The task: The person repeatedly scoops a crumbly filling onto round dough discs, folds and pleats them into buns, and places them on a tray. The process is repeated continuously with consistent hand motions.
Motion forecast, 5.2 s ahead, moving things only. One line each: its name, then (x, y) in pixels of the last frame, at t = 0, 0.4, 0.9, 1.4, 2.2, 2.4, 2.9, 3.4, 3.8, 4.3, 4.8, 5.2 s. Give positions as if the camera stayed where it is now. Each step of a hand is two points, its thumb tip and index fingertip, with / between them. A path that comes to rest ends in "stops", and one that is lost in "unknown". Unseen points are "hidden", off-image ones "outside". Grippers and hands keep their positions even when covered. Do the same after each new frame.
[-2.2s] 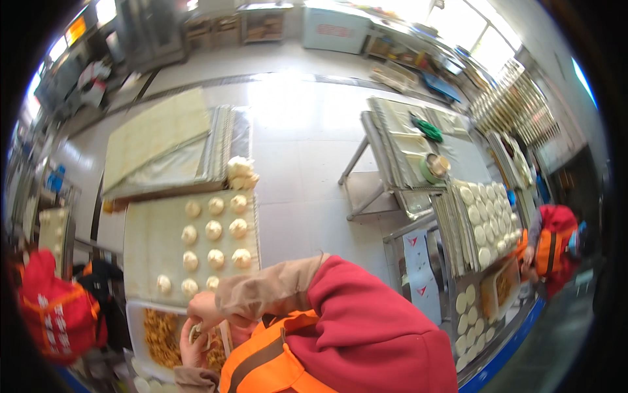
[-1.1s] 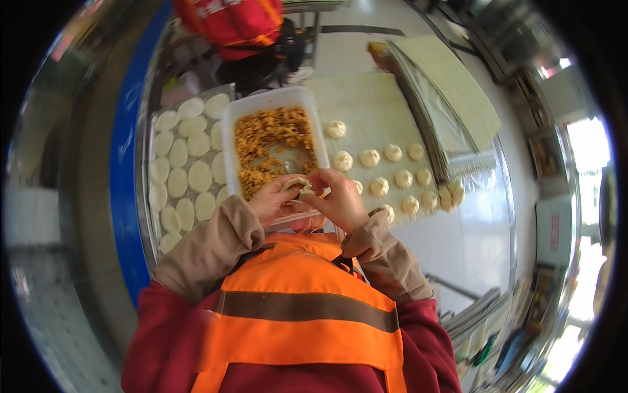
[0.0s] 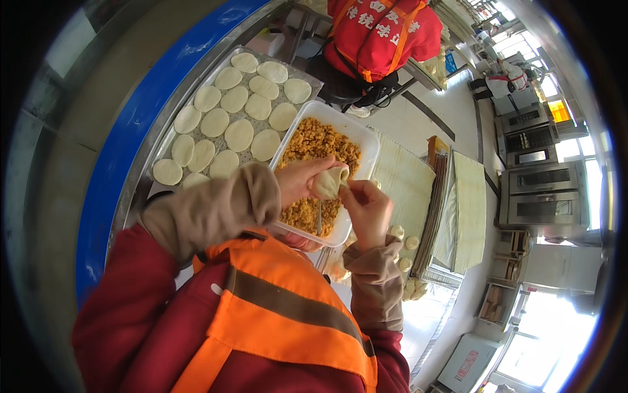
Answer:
pleated white bun: (330, 182) (320, 183) (311, 197) (311, 203) (308, 215) (310, 215) (311, 215) (310, 217) (298, 226) (285, 223) (259, 221) (251, 217)
left hand: (331, 163)/(342, 173) (309, 153)/(328, 171) (305, 158)/(320, 189) (314, 170)/(327, 205) (313, 185)/(322, 205) (315, 184)/(322, 204) (315, 186)/(324, 206) (311, 183)/(325, 204) (302, 192)/(313, 212) (288, 206)/(299, 226) (248, 194)/(266, 212) (240, 191)/(258, 207)
right hand: (337, 190)/(342, 186) (331, 190)/(337, 179) (321, 202)/(324, 193) (322, 211)/(326, 205) (307, 224)/(315, 215) (310, 223)/(317, 216) (316, 219)/(322, 211) (314, 216)/(318, 212) (302, 222)/(307, 211) (284, 230)/(288, 228) (281, 180)/(286, 176) (278, 173)/(281, 172)

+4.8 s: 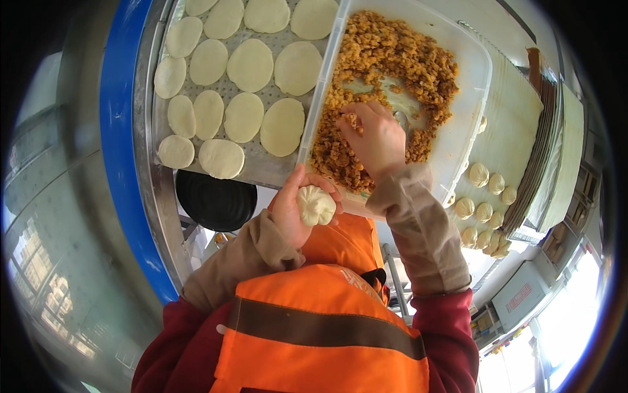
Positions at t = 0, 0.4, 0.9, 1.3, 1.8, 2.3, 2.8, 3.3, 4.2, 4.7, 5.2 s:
pleated white bun: (316, 205) (301, 202) (304, 204) (334, 196) (382, 200) (463, 217) (492, 139) (495, 143) stops
white dough wrapper / bun: (283, 127) (283, 127) (283, 127) (283, 127) (283, 127) (283, 127) (283, 127) (283, 127) (254, 143) (272, 147) (366, 97)
metal spoon: (400, 121) (400, 121) (400, 121) (400, 121) (400, 121) (400, 121) (400, 121) (400, 121) (404, 121) (365, 101) (381, 108)
left hand: (292, 164)/(324, 190) (278, 163)/(311, 187) (283, 161)/(314, 189) (313, 145)/(345, 175) (357, 138)/(388, 169) (444, 153)/(448, 161) unknown
right hand: (342, 122)/(349, 112) (334, 107)/(339, 103) (349, 112)/(356, 115) (400, 141)/(372, 138) (380, 210)/(389, 196) (441, 218)/(466, 189) (481, 132)/(499, 128) (459, 114)/(469, 100) (411, 142)/(409, 136) (376, 111)/(372, 106) (399, 151)/(398, 128)

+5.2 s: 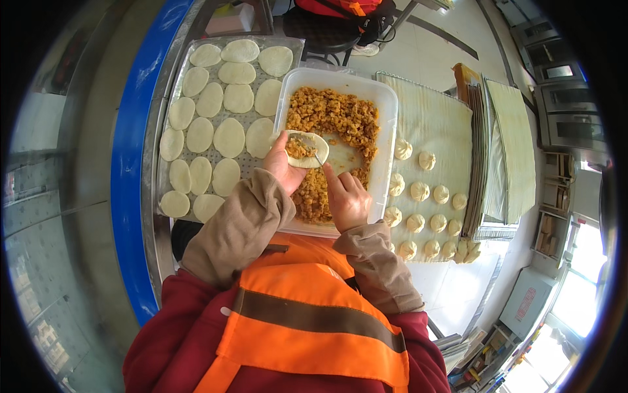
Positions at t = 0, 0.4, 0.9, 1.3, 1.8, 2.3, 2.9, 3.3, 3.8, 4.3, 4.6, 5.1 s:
white dough wrapper / bun: (303, 149) (282, 159) (271, 161) (312, 155) (311, 167) (316, 178) (326, 190) (330, 198) (338, 206) (330, 221) (320, 229) (321, 213)
metal spoon: (316, 155) (340, 151) (332, 151) (350, 152) (339, 171) (331, 175) (343, 168) stops
left hand: (279, 133)/(302, 131) (276, 150)/(281, 142) (269, 149)/(273, 144) (314, 146)/(311, 137) (313, 166)/(313, 149) (319, 181)/(324, 159) (329, 198)/(335, 175) (333, 199)/(337, 178) (337, 192)/(340, 183) (335, 203)/(345, 198) (332, 216)/(342, 209) (330, 213)/(340, 195)
right hand: (334, 183)/(327, 166) (347, 165)/(348, 159) (345, 168)/(343, 162) (366, 188)/(366, 176) (366, 206)/(363, 195) (364, 208)/(360, 197) (347, 192)/(343, 191) (347, 200)/(351, 187) (349, 206)/(355, 194) (346, 216)/(348, 200) (342, 223)/(338, 213) (340, 216)/(342, 207)

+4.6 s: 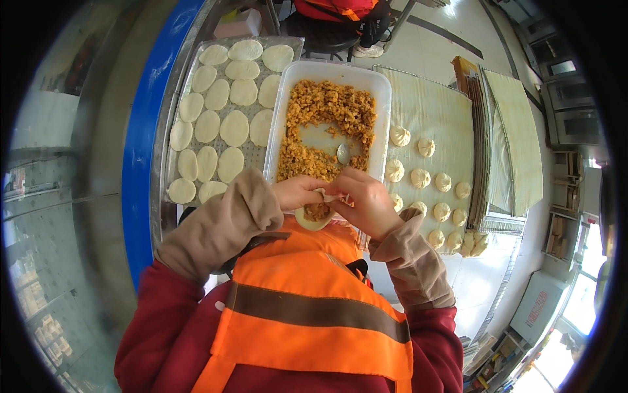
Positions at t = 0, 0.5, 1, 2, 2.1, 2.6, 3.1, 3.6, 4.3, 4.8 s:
white dough wrapper / bun: (315, 208) (316, 191) (313, 201) (319, 192) (318, 193) (326, 183) (326, 160) (318, 174) (314, 183) (317, 182)
left hand: (328, 197)/(340, 191) (324, 190)/(335, 175) (322, 212)/(335, 200) (325, 191)/(337, 182) (324, 192)/(336, 184) (322, 182)/(340, 172) (312, 131)/(339, 133) (301, 132)/(333, 156) (315, 141)/(341, 180) (303, 148)/(333, 167)
right hand: (336, 201)/(332, 190) (333, 192)/(335, 183) (326, 201)/(325, 190) (331, 192)/(332, 178) (329, 193)/(330, 178) (328, 187)/(331, 179) (337, 162)/(342, 154) (328, 175)/(328, 167) (331, 184)/(326, 177) (324, 197)/(329, 181)

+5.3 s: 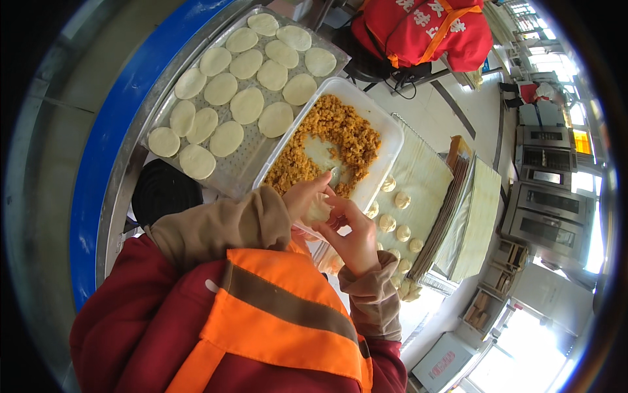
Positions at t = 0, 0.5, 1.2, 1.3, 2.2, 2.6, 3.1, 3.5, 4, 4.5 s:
white dough wrapper / bun: (316, 209) (320, 210) (307, 210) (301, 217) (269, 213) (268, 208) (289, 198) (299, 200) (303, 205) (307, 215)
left hand: (328, 172)/(336, 202) (332, 177)/(337, 200) (309, 180)/(321, 197) (305, 188)/(316, 205) (261, 183)/(276, 205) (261, 176)/(276, 198) (285, 167)/(298, 187) (295, 171)/(308, 196) (297, 169)/(315, 201) (298, 177)/(321, 204)
right hand: (318, 219)/(328, 211) (321, 219)/(330, 213) (312, 216)/(317, 214) (306, 220)/(310, 218) (294, 170)/(302, 173) (295, 173)/(297, 173) (300, 204)/(303, 196) (298, 214)/(305, 201) (309, 224)/(318, 210) (321, 201)/(324, 193)

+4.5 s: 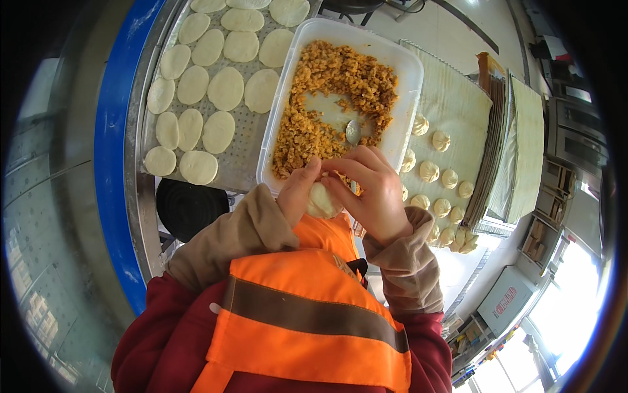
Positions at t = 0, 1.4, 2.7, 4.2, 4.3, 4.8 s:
white dough wrapper / bun: (323, 198) (362, 204) (456, 153) stops
left hand: (302, 153)/(340, 177) (357, 149)/(383, 187) (403, 160)/(408, 177) (349, 145)/(368, 163) (349, 146)/(368, 164) (345, 151)/(365, 167)
right hand: (333, 180)/(333, 170) (368, 224)/(378, 189) (451, 150)/(463, 146) (429, 135)/(433, 132) (429, 134)/(433, 132) (399, 127)/(407, 112)

